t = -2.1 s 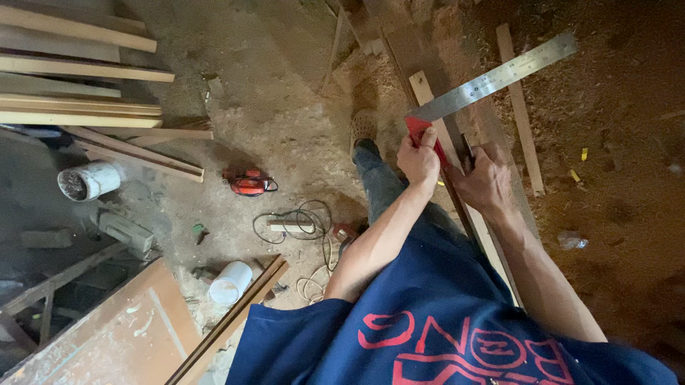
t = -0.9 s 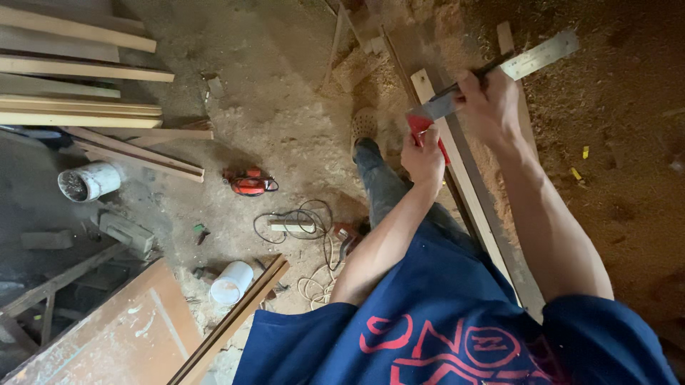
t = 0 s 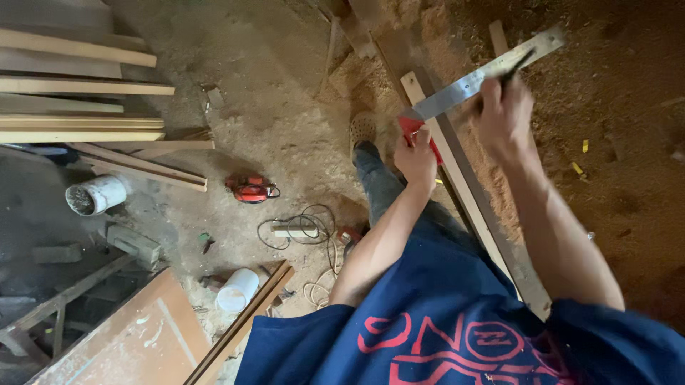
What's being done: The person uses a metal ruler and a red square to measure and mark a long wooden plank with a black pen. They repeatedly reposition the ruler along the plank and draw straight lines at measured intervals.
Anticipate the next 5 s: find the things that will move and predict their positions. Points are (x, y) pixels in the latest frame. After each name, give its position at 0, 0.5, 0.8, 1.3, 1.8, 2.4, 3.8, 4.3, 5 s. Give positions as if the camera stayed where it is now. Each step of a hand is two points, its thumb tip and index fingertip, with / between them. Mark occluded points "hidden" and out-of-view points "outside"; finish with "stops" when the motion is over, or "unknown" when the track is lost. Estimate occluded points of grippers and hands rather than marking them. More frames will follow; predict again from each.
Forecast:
metal try square with red handle: (462, 90) (476, 117) (476, 116) (475, 112) (472, 114) (440, 130) (647, 290) (543, 351) (546, 326)
black pen: (515, 67) (496, 141) (493, 144) (491, 143) (503, 110) (468, 102) hidden (532, 377) (514, 355)
left hand: (424, 126)/(422, 136) (437, 155)/(435, 163) (435, 153)/(431, 156) (436, 150)/(428, 157) (435, 149)/(431, 154) (433, 149)/(428, 151) (466, 218)/(501, 210) (490, 258)/(527, 263) (476, 334)/(505, 334)
right hand: (495, 77)/(479, 98) (478, 148)/(472, 154) (476, 150)/(470, 154) (475, 151)/(470, 156) (481, 109)/(473, 119) (456, 103)/(455, 110) (681, 294)/(655, 277) (521, 351)/(517, 365) (504, 335)/(498, 353)

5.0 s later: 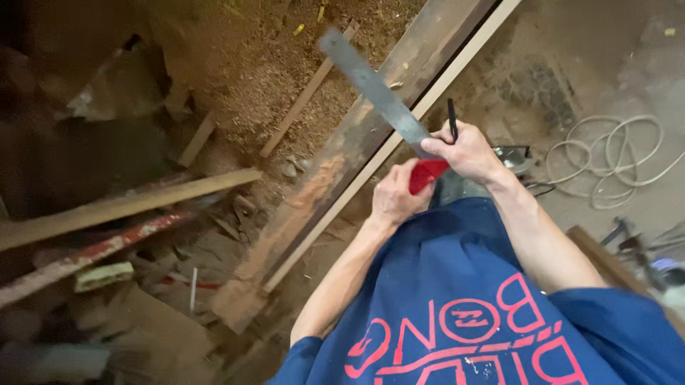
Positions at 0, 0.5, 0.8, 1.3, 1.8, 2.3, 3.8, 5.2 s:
metal try square with red handle: (394, 112) (403, 76) (397, 77) (400, 80) (400, 78) (396, 76) (413, 49) (463, 3)
black pen: (452, 120) (478, 96) (469, 94) (512, 95) (466, 91) (473, 90) (494, 79) (566, 29)
left hand: (432, 183)/(417, 158) (441, 146)/(423, 103) (419, 144)/(431, 105) (423, 144)/(431, 106) (424, 142)/(431, 106) (423, 143)/(430, 106) (440, 126)/(451, 81) (462, 122)/(457, 69)
right hand: (426, 146)/(452, 144) (446, 122)/(475, 118) (436, 117)/(462, 115) (498, 84)/(487, 96) (453, 89)/(453, 85) (461, 90)/(459, 86) (458, 91)/(482, 96) (516, 54)/(545, 54)

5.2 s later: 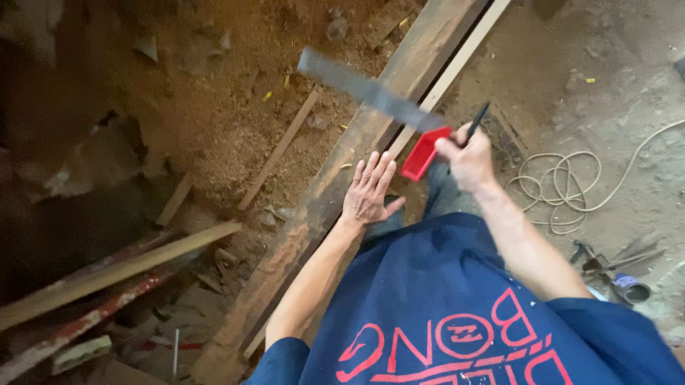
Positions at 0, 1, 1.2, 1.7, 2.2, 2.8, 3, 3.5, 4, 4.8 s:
metal try square with red handle: (391, 105) outside outside outside outside outside outside outside outside outside
black pen: (473, 125) outside outside outside outside outside outside outside outside outside
left hand: (404, 199)/(391, 159) outside outside outside outside outside outside outside outside outside
right hand: (440, 143)/(460, 144) outside outside outside outside outside outside outside outside outside

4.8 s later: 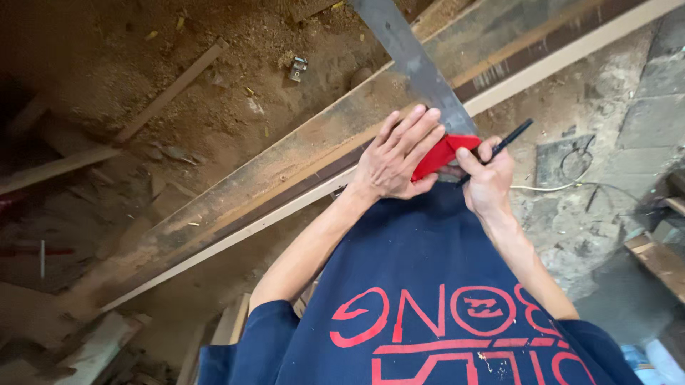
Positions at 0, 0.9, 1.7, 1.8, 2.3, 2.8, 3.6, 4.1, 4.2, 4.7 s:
metal try square with red handle: (420, 71) (433, 81) (432, 78) (431, 74) (453, 58) (457, 54) (462, 41) (465, 55) (482, 61) outside
black pen: (499, 148) (544, 161) (535, 165) (530, 153) (515, 142) (522, 140) (567, 129) (534, 117) (546, 114) outside
left hand: (434, 171)/(440, 124) (424, 170)/(450, 134) (424, 169)/(450, 134) (427, 166)/(453, 134) (447, 155)/(479, 118) (453, 152)/(485, 115) (458, 155)/(486, 116) (458, 162)/(487, 119) (475, 174)/(495, 122) (652, 113)/(681, 54)
right hand: (460, 152)/(484, 156) (532, 149)/(522, 146) (521, 148)/(518, 147) (513, 144)/(505, 145) (477, 140)/(499, 147) (483, 135)/(506, 145) (557, 122)/(553, 112) (482, 132)/(510, 136) (498, 125)/(530, 130) outside

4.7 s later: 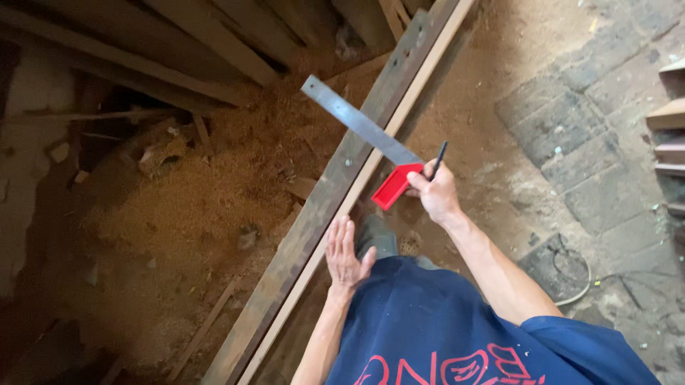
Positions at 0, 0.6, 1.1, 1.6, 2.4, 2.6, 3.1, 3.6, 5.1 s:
metal try square with red handle: (372, 134) (415, 32) (414, 17) (412, 26) (404, 48) (402, 50) (409, 44) (410, 35) (420, 19)
black pen: (437, 164) (485, 60) (494, 31) (494, 28) (482, 51) (481, 54) (481, 47) outside outside
left hand: (373, 247)/(349, 222) (441, 97)/(424, 61) (466, 54)/(444, 15) (453, 58)/(446, 23) (442, 78)/(445, 47) (442, 80)/(446, 50) (446, 81)/(446, 49) (450, 79)/(448, 49) (461, 56)/(462, 24)
right hand: (410, 172)/(427, 173) (459, 71)/(476, 66) (470, 48)/(487, 38) (471, 45)/(486, 36) (462, 66)/(476, 60) (461, 70)/(476, 63) (461, 61)/(476, 54) outside outside

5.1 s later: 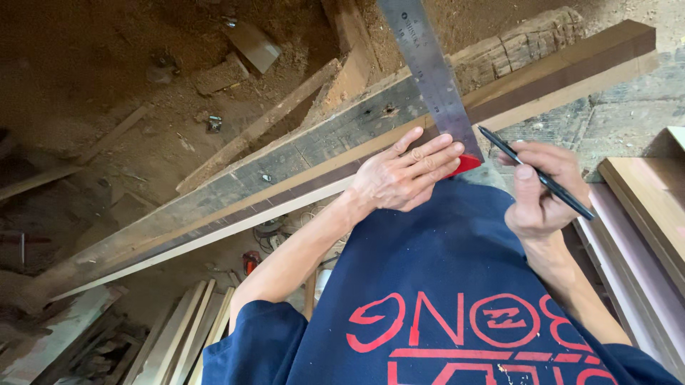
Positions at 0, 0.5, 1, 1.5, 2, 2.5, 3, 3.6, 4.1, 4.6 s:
metal try square with red handle: (433, 80) (430, 75) (514, 28) (534, 34) (536, 33) (582, 24) (598, 21) (582, 8) (551, 5) outside
black pen: (536, 172) (549, 197) (580, 160) (671, 177) (644, 173) (682, 164) outside outside (646, 135) (644, 142)
left hand: (428, 187)/(457, 159) (433, 184)/(457, 160) (501, 159)/(541, 129) (514, 156)/(555, 126) (514, 159)/(551, 128) (547, 147)/(591, 113) (561, 141)/(607, 106) (562, 142)/(609, 105) (553, 143)/(605, 105) (555, 143)/(611, 104)
right hand: (525, 164)/(524, 157) (534, 183)/(533, 179) (545, 148)/(557, 165) outside/(640, 159) (632, 154)/(634, 147) outside/(662, 146) outside/(665, 146) outside (592, 124)/(615, 141) (591, 126)/(612, 148)

